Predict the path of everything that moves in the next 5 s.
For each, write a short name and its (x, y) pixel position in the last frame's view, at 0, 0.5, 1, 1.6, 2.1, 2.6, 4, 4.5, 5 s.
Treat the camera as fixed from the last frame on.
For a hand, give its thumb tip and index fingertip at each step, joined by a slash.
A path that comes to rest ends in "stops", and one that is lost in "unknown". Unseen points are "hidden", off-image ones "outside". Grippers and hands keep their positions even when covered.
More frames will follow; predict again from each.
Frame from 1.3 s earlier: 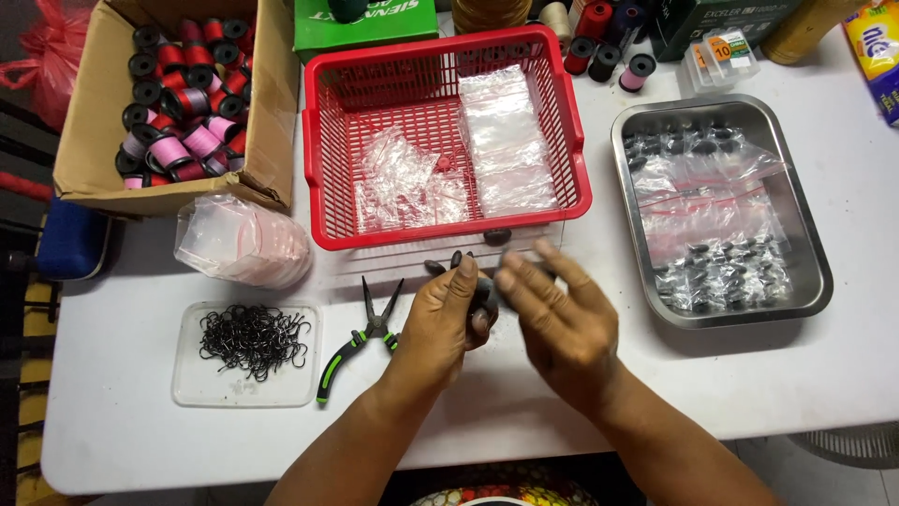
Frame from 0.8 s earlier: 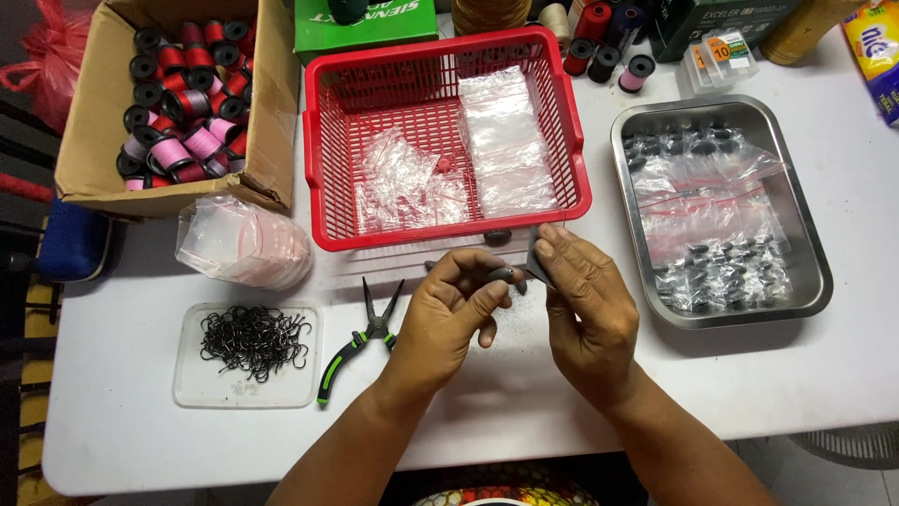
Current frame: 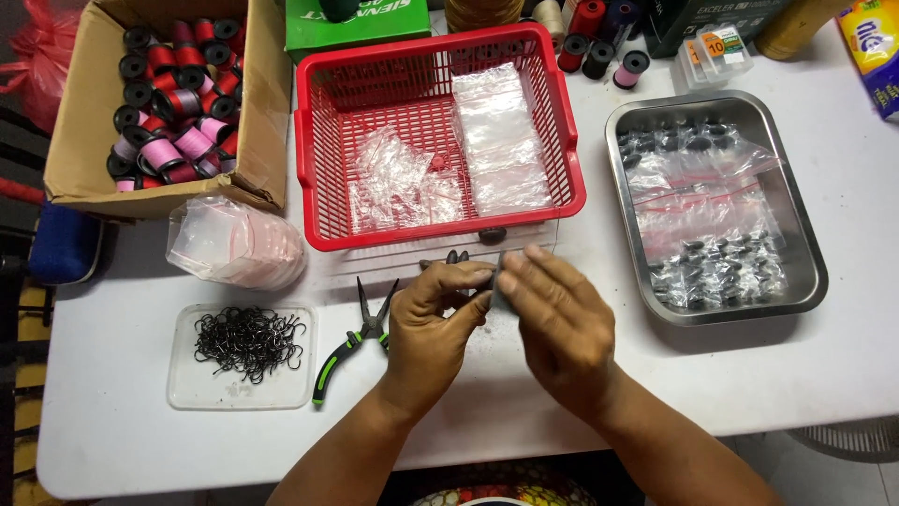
dark gray sandpaper piece: (500, 288) (548, 256) (550, 254) (525, 270) (491, 295) (497, 292) (583, 255) (547, 258) (505, 284)
left hand: (501, 292)/(490, 279) (490, 278)/(494, 253) (485, 276)/(497, 249) (508, 291)/(497, 272) (498, 289)/(484, 278) (490, 284)/(483, 280) (496, 280)/(500, 260) (517, 294)/(512, 278) (510, 294)/(518, 279)
right hand: (521, 297)/(498, 277) (565, 265)/(543, 240) (564, 263)/(545, 239) (541, 280)/(521, 254) (517, 295)/(490, 281) (524, 289)/(496, 276) (597, 260)/(590, 236) (555, 268)/(545, 241) (527, 285)/(501, 270)

